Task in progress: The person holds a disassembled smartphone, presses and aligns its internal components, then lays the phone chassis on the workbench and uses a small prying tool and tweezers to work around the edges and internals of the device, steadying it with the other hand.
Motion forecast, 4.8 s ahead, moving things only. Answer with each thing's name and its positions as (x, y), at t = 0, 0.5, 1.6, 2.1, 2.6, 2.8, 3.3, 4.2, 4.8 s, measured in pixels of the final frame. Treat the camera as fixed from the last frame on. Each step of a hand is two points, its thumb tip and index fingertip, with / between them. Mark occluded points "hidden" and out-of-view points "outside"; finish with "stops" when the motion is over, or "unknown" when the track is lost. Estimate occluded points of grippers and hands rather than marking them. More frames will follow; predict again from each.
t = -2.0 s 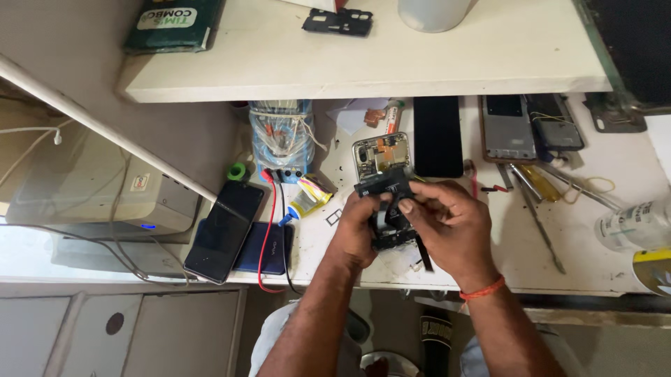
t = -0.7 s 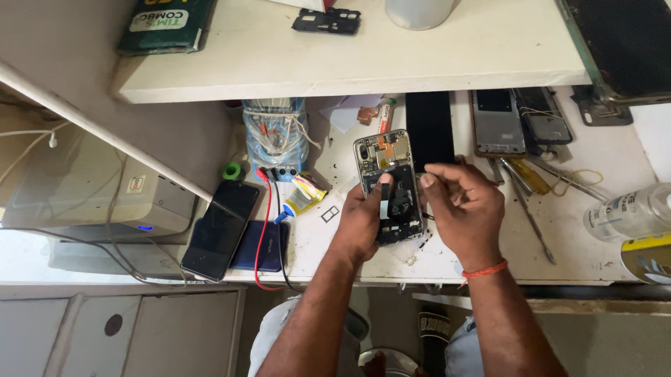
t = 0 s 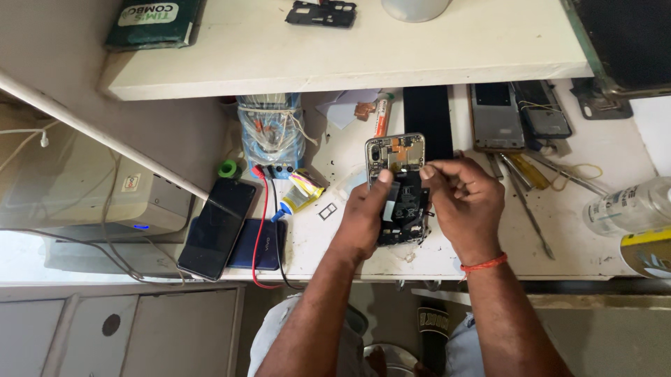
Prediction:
disassembled smartphone chassis: (397, 190) (370, 190) (360, 201) (356, 209) (354, 213) (349, 216) (352, 215) (353, 215) (341, 214)
left hand: (387, 171)/(415, 188) (366, 174)/(385, 190) (364, 197)/(376, 199) (359, 203)/(370, 207) (357, 206)/(369, 210) (351, 211)/(363, 214) (356, 213)/(366, 214) (356, 213)/(367, 213) (340, 204)/(352, 213)
right hand: (427, 171)/(429, 166) (395, 174)/(397, 164) (375, 186)/(382, 182) (371, 194)/(379, 189) (368, 200)/(375, 194) (363, 205)/(370, 198) (365, 204)/(372, 198) (366, 203)/(370, 197) (373, 203)/(364, 194)

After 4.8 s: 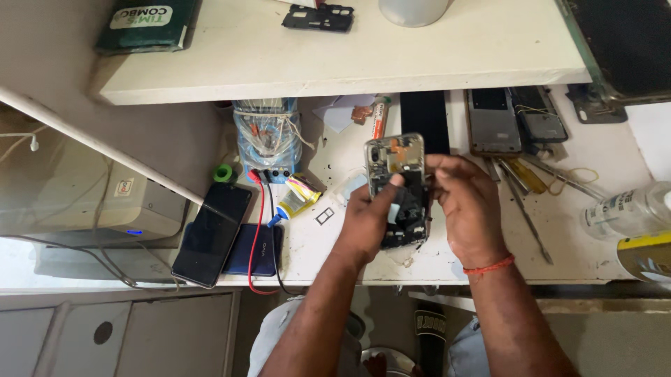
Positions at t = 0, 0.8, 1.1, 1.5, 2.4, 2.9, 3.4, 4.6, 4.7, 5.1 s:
left hand: (397, 179)/(409, 192) (429, 207)/(427, 193) (428, 203)/(428, 192) stops
right hand: (445, 174)/(433, 163) (432, 175)/(432, 161) (436, 172)/(436, 159) (424, 173)/(424, 158) stops

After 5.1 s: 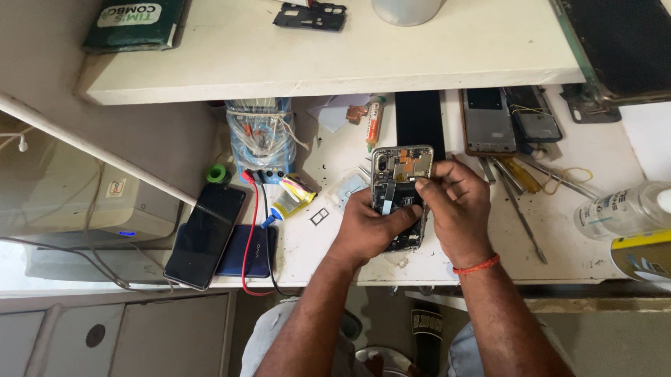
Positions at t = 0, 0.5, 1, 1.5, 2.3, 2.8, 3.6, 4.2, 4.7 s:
left hand: (416, 212)/(417, 202) (419, 208)/(419, 197) (419, 209)/(419, 200) (417, 207)/(418, 199) (423, 203)/(423, 191) (424, 202)/(425, 192) (424, 205)/(423, 192) (420, 197)/(420, 187) (429, 198)/(429, 187)
right hand: (421, 182)/(420, 179) (423, 181)/(418, 175) (423, 181)/(421, 176) (420, 182)/(419, 177) (425, 182)/(421, 171) (428, 177)/(424, 169) (424, 175)/(421, 167) (423, 173)/(421, 165) (430, 170)/(428, 165)

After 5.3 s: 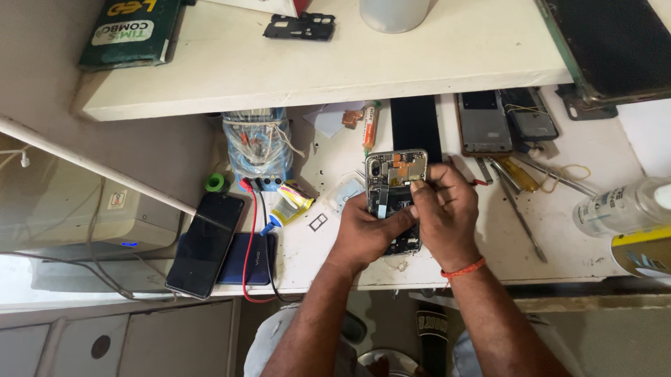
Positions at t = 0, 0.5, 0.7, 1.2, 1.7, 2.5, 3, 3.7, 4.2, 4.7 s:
left hand: (416, 212)/(416, 200) (414, 214)/(414, 202) (413, 214)/(412, 200) (412, 208)/(411, 199) (409, 204)/(409, 196) (386, 191)/(390, 180) (379, 191)/(399, 194) (378, 203)/(395, 201) (388, 206)/(399, 205) (391, 209)/(401, 200)
right hand: (417, 183)/(414, 182) (411, 184)/(406, 181) (410, 187)/(404, 184) (408, 174)/(401, 178) (413, 173)/(405, 172) (394, 175)/(407, 146) (392, 178)/(411, 141) (391, 182)/(412, 144) (391, 187)/(411, 153) (391, 186)/(411, 160)

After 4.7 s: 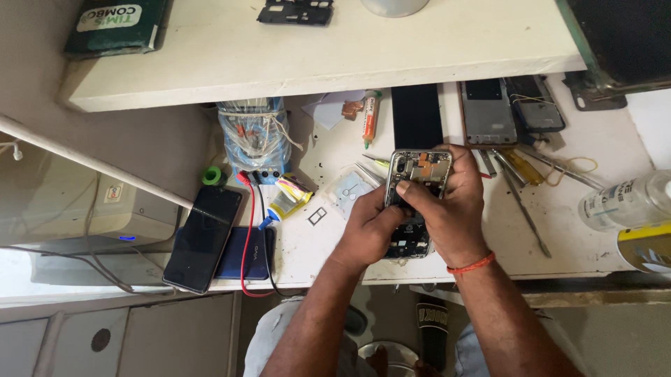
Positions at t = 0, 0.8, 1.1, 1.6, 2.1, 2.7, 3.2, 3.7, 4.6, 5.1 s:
disassembled smartphone chassis: (413, 203) (414, 202) (415, 202) (415, 203) (413, 203) (407, 207) (393, 195) (396, 197) (391, 193) (397, 197)
left hand: (402, 211)/(413, 201) (399, 204)/(409, 197) (399, 205)/(410, 199) (399, 206)/(415, 198) (405, 205)/(413, 203) (403, 211)/(410, 205) (381, 186)/(402, 184) (369, 174)/(393, 172) (365, 175)/(387, 176) (377, 178)/(393, 184)
right hand: (403, 185)/(427, 155) (408, 185)/(429, 146) (405, 185)/(428, 147) (405, 184)/(427, 148) (404, 183)/(424, 147) (397, 185)/(417, 154) (431, 169)/(425, 169) (446, 168)/(423, 171) (421, 191)/(418, 177) (426, 185)/(425, 173)

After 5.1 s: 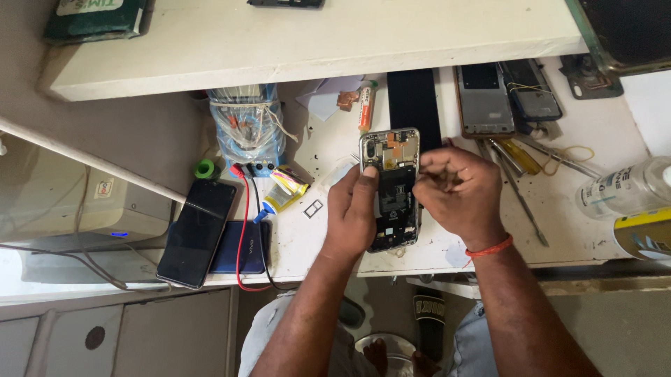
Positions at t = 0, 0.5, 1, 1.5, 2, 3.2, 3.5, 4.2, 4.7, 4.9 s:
disassembled smartphone chassis: (390, 190) (396, 195) (397, 195) (397, 196) (388, 192) (374, 208) (396, 200) (398, 217) (401, 219) (403, 224)
left hand: (370, 170)/(387, 176) (379, 175)/(393, 185) (374, 175)/(394, 183) (374, 176)/(392, 184) (359, 173)/(380, 182) (379, 203)/(362, 207) (373, 234)/(359, 230) (378, 248)/(364, 238) (379, 255)/(363, 239) (383, 255)/(357, 214)
right hand: (420, 177)/(419, 165) (425, 176)/(430, 131) (427, 171)/(428, 137) (427, 168)/(427, 138) (429, 161)/(424, 135) (404, 264)/(411, 188) (412, 246)/(431, 182) (414, 259)/(437, 191) (416, 265)/(440, 200) (416, 273)/(436, 218)

